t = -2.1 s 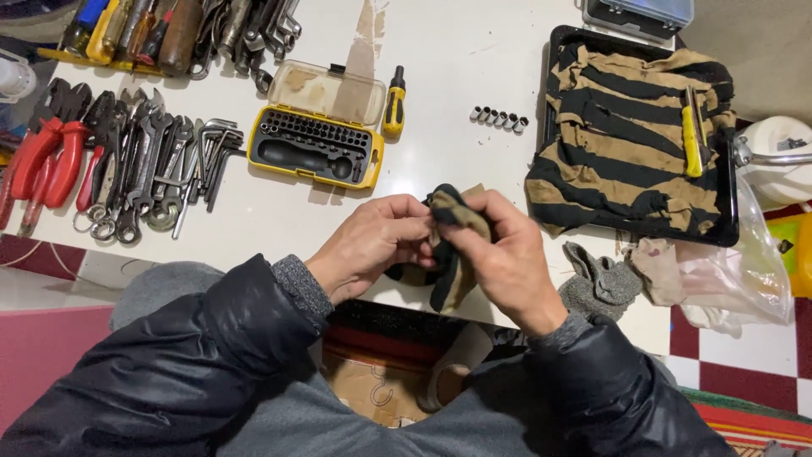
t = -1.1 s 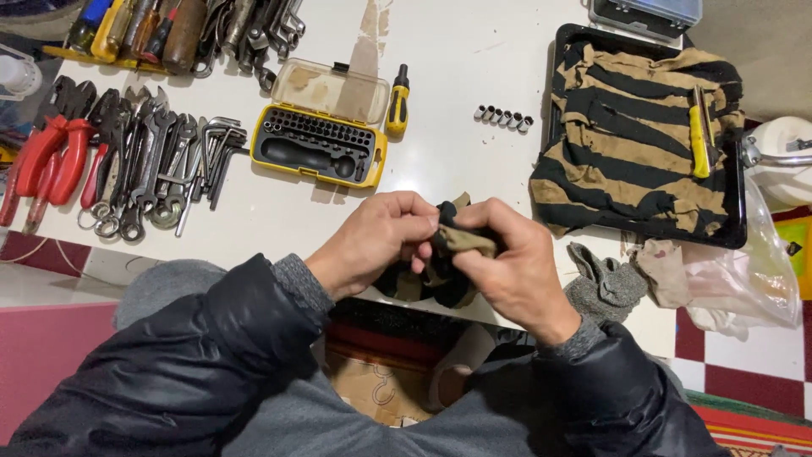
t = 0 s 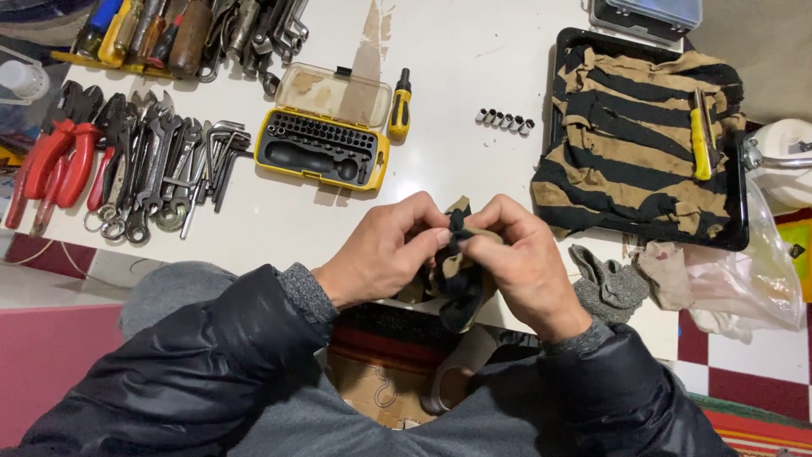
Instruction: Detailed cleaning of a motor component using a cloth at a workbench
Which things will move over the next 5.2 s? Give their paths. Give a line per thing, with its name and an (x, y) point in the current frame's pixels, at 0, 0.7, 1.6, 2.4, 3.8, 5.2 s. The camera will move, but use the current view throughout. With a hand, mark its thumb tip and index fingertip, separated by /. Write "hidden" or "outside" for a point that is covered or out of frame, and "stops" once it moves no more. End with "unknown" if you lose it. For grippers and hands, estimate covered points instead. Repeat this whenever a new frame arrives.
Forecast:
right hand: (464, 245)/(465, 235) (458, 249)/(458, 239) (467, 243)/(466, 229) (469, 238)/(467, 224) (464, 249)/(462, 232) (467, 219)/(468, 204)

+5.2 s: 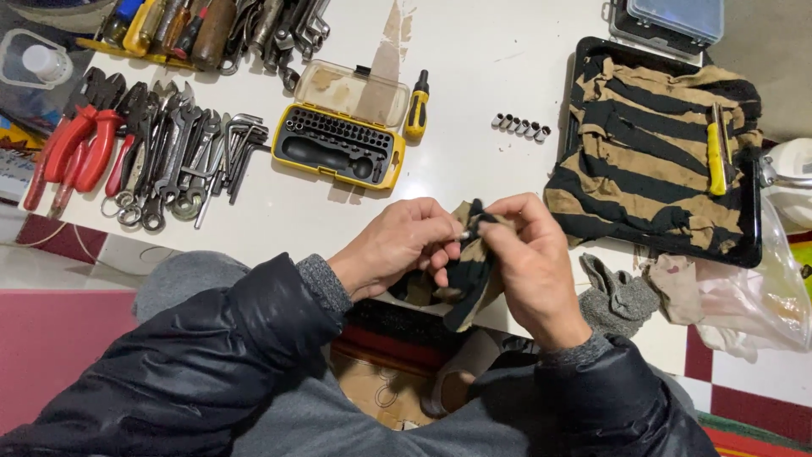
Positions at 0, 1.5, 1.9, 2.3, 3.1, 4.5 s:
black and tan striped cloth: (468, 267) (469, 263) (470, 260) (473, 260) (472, 240) (458, 238)
left hand: (458, 231)/(456, 235) (458, 225)/(458, 238) (456, 216)/(460, 226) (464, 228)/(463, 235) (456, 231)/(458, 234) (447, 215)/(453, 210)
right hand: (484, 227)/(486, 213) (477, 240)/(476, 222) (480, 232)/(483, 215) (483, 228)/(485, 209) (500, 211)/(497, 180) (472, 264)/(464, 219)

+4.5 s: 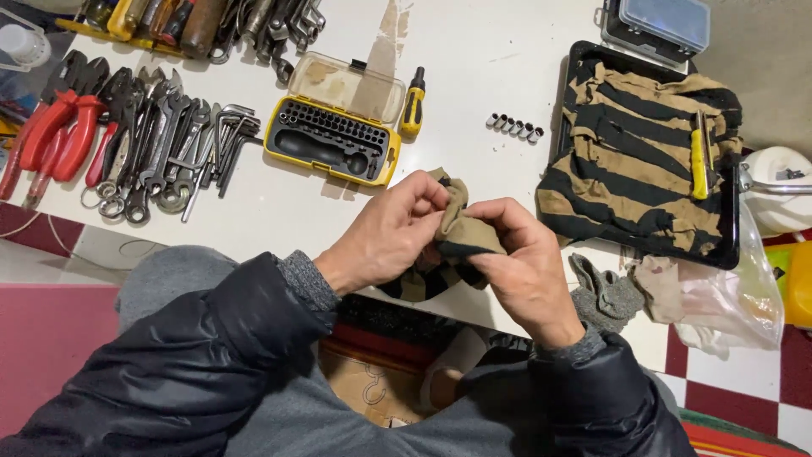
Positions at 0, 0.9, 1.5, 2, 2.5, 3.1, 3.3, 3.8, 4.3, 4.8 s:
black and tan striped cloth: (457, 236) (469, 240) (471, 243) (456, 240) (465, 241) (475, 247) (458, 240) (475, 246) (463, 238) (480, 250)
left hand: (446, 213)/(452, 208) (455, 232)/(462, 235) (455, 233)/(458, 238) (447, 242)/(449, 244) (459, 237)/(457, 240) (462, 242)/(462, 243) (449, 234)/(454, 241) (461, 237)/(462, 234) (453, 236)/(455, 238) (471, 247)/(466, 240)
right hand: (469, 262)/(463, 217) (483, 253)/(475, 228) (479, 256)/(476, 235) (446, 268)/(465, 242) (476, 268)/(471, 242) (485, 256)/(482, 241) (466, 272)/(467, 240) (484, 253)/(482, 236) (468, 262)/(475, 232) (489, 258)/(482, 238)

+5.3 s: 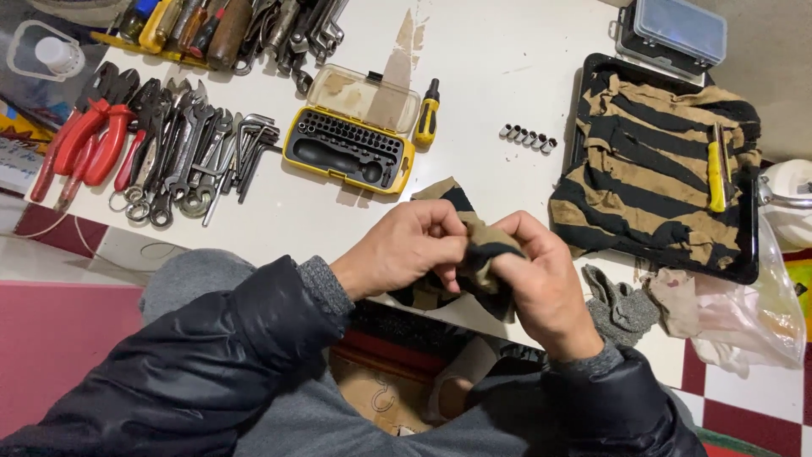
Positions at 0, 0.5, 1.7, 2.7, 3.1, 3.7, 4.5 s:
black and tan striped cloth: (477, 249) (469, 247) (491, 238) (488, 240) (479, 237) (472, 228) (466, 218)
left hand: (474, 251)/(469, 249) (456, 249)/(462, 250) (470, 229)/(474, 229) (471, 240)/(481, 240) (467, 239)/(478, 239) (458, 226)/(473, 224) (474, 224)/(480, 225)
right hand: (489, 269)/(480, 249) (474, 269)/(478, 247) (506, 237)/(507, 220) (494, 245)/(493, 222) (469, 243)/(472, 227) (490, 258)/(480, 206) (485, 238)/(478, 221)

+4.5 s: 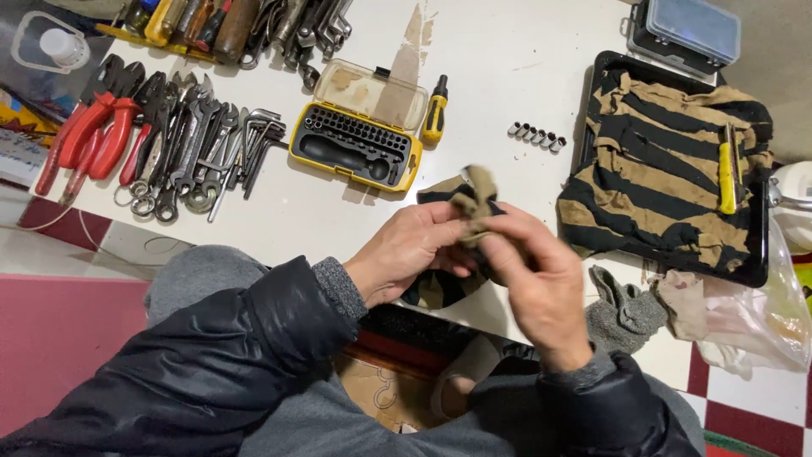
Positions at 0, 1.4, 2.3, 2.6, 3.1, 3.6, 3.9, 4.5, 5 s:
black and tan striped cloth: (472, 216) (466, 219) (471, 219) (482, 225) (472, 230) (464, 228) (493, 235) (488, 231) (499, 234)
left hand: (479, 222)/(485, 223) (478, 241)/(489, 243) (478, 227)/(487, 226) (477, 235)/(484, 243) (479, 234)/(486, 235) (476, 233)/(483, 227) (471, 218)/(478, 219) stops
right hand: (491, 236)/(484, 218) (490, 229)/(483, 203) (492, 232)/(488, 199) (504, 221)/(501, 197) (484, 231)/(476, 211) (480, 235)/(472, 217) (524, 223)/(517, 205) (507, 221)/(496, 202) (528, 215)/(522, 202)

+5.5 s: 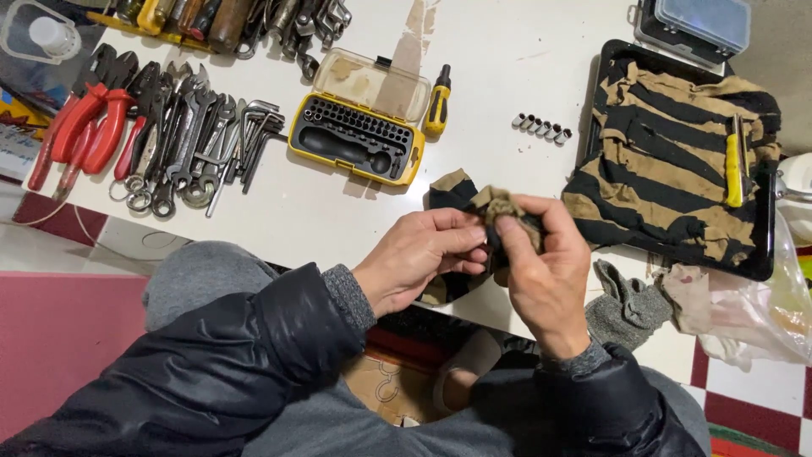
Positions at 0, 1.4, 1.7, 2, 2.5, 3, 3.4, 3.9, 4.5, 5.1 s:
black and tan striped cloth: (496, 223) (498, 228) (491, 223) (485, 226) (498, 226) (487, 226) (501, 236) (487, 233) (483, 208) (484, 236)
small chrome socket: hidden (485, 223) hidden hidden hidden hidden (486, 231) (455, 183) (414, 133) hidden
left hand: (482, 231)/(488, 229) (480, 219)/(484, 219) (482, 230)/(485, 230) (483, 220)/(486, 218) (488, 229)/(492, 232) (483, 224)/(488, 224) (486, 229)/(483, 219) (448, 185)/(458, 179) (408, 134)/(415, 130) (437, 257)/(435, 254)
right hand: (507, 217)/(507, 197) (527, 211)/(510, 204) (506, 229)/(503, 213) (505, 220)/(496, 203) (522, 212)/(522, 200) (494, 228)/(494, 217) (529, 209)/(518, 201) (535, 233)/(539, 205) (580, 238)/(578, 207) (611, 223)/(615, 257)

